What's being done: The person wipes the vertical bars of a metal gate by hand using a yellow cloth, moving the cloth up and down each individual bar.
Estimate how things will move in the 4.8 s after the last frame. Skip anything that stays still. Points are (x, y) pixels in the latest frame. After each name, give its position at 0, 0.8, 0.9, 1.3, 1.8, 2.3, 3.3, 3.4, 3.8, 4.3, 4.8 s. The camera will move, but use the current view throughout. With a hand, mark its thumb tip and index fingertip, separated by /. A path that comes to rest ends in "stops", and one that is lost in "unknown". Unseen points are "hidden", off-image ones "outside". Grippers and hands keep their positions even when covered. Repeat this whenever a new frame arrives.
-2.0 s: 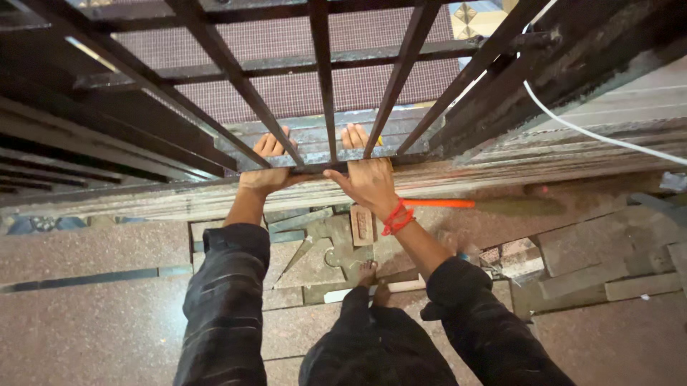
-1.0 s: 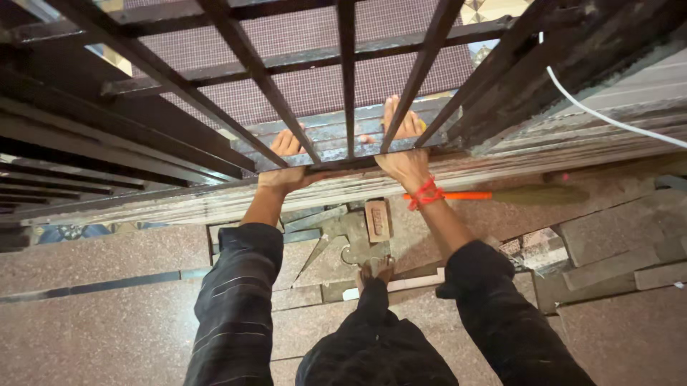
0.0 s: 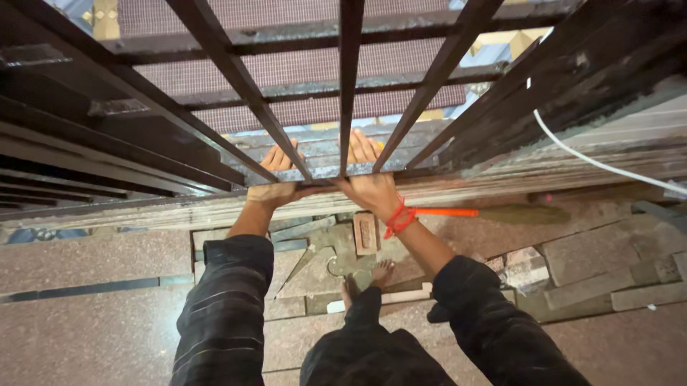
yellow cloth: (379, 147) (374, 150) (389, 155) (397, 154) (406, 152) (417, 154) (401, 157) (402, 159) (402, 157) (413, 157) (401, 162)
right hand: (333, 176)/(345, 146) (331, 180)/(345, 146) (343, 174)/(360, 139) (338, 170)/(351, 136) (359, 176)/(373, 135) (369, 172)/(385, 139) (351, 179)/(364, 141) (351, 187)/(367, 146) (355, 173)/(366, 136) (363, 178)/(379, 140) (351, 184)/(367, 146)

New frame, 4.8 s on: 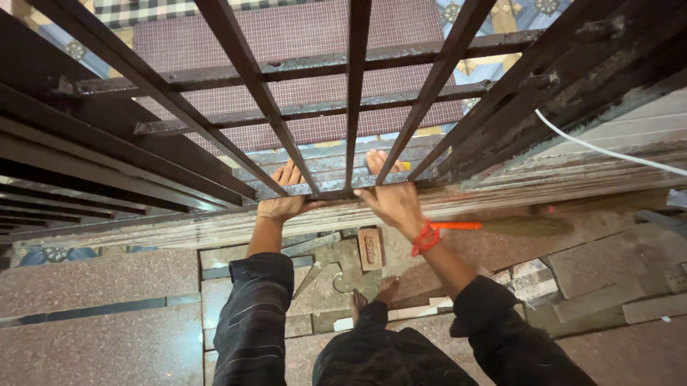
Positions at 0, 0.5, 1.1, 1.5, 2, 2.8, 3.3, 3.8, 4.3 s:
yellow cloth: (405, 166) (401, 163) (396, 165) (416, 162) (405, 167) (382, 160) (400, 168) (379, 169) (381, 164)
right hand: (358, 189)/(373, 152) (356, 186)/(368, 150) (347, 189)/(360, 153) (362, 169)/(383, 140) (358, 191)/(374, 152) (343, 180)/(356, 144) (350, 191)/(368, 154) (332, 197)/(342, 162) (329, 181)/(341, 150)

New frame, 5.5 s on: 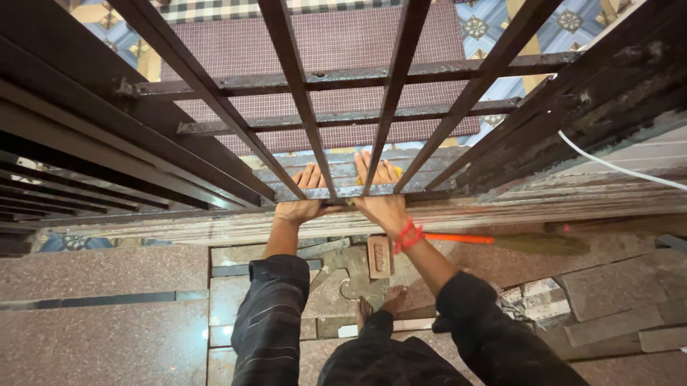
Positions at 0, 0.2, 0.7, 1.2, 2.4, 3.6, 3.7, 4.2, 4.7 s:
yellow cloth: (396, 173) (385, 171) (381, 174) (362, 185) (362, 185) (341, 197) (331, 198) (336, 184) (317, 190)
left hand: (341, 209)/(323, 171) (341, 208)/(324, 171) (340, 206)/(325, 172) (336, 202)/(327, 175) (373, 232)/(350, 176) (380, 227)/(363, 177) (372, 227)/(359, 178) (384, 219)/(369, 169) (366, 222)/(346, 178)
right hand: (351, 192)/(359, 156) (336, 190)/(347, 156) (329, 198)/(343, 162) (343, 235)/(349, 202) (386, 176)/(384, 150) (392, 175)/(390, 150) (391, 175)/(389, 151) (384, 176)/(382, 162) (382, 181)/(375, 176)

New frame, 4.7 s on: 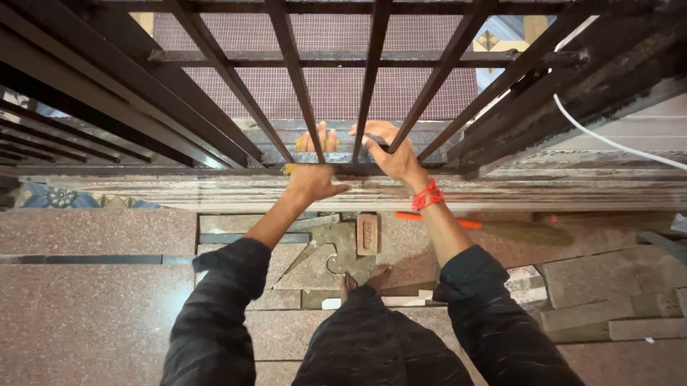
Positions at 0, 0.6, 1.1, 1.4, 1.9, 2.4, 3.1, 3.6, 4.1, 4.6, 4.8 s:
yellow cloth: (303, 152) (302, 158) (309, 144) (309, 145) (294, 147) (283, 142) (270, 147) stops
left hand: (348, 186)/(331, 138) (341, 195)/(318, 143) (341, 179)/(303, 121) (341, 174)/(303, 118) (337, 180)/(299, 130) (327, 157)/(296, 121) (333, 173)/(288, 124) (334, 189)/(290, 134) (337, 185)/(290, 130) (343, 176)/(292, 118) (344, 180)/(296, 124)

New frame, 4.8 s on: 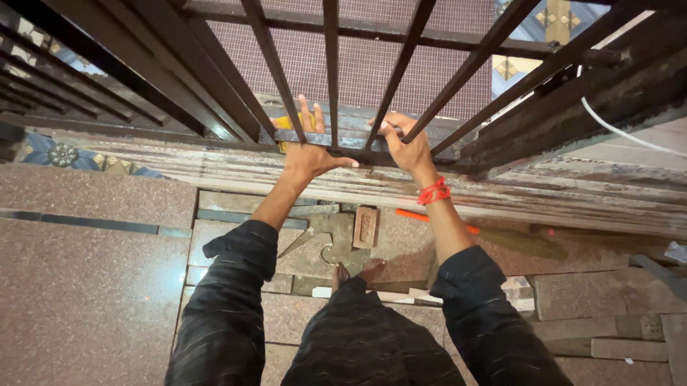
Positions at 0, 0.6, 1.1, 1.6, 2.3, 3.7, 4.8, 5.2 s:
yellow cloth: (284, 127) (294, 129) (298, 138) (308, 131) (325, 146) (342, 143) (364, 150) (376, 149)
left hand: (354, 169)/(311, 106) (358, 172)/(322, 110) (364, 175)/(322, 115) (354, 172)/(318, 117) (360, 189)/(334, 132) (364, 188)/(351, 131) (409, 181)/(406, 134) (406, 219)/(399, 178)

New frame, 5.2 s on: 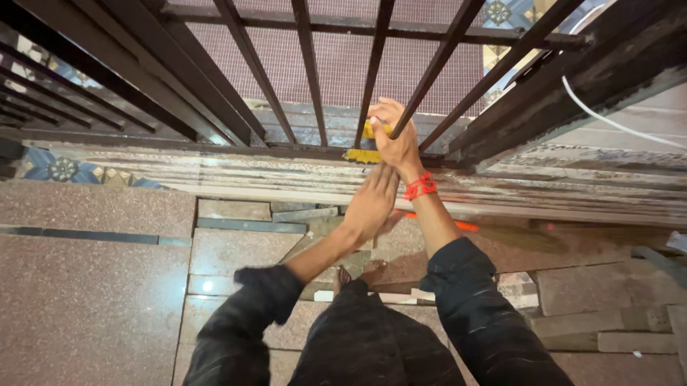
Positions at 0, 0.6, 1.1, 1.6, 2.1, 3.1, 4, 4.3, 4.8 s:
yellow cloth: (366, 146) (366, 146) (366, 146) (369, 142) (367, 139) (365, 134) (366, 137) (367, 132) (395, 137)
left hand: (400, 215)/(391, 174) (396, 272)/(395, 236) (384, 284)/(382, 252) (372, 260)/(370, 237) (321, 170)/(307, 156) (293, 104)/(296, 122) stops
right hand: (374, 120)/(371, 115) (370, 120)/(366, 115) (358, 183)/(381, 155) (338, 162)/(371, 123) (335, 162)/(359, 125) (341, 168)/(358, 147) (338, 167)/(360, 138) (335, 151)/(355, 124) (362, 155)/(390, 123)

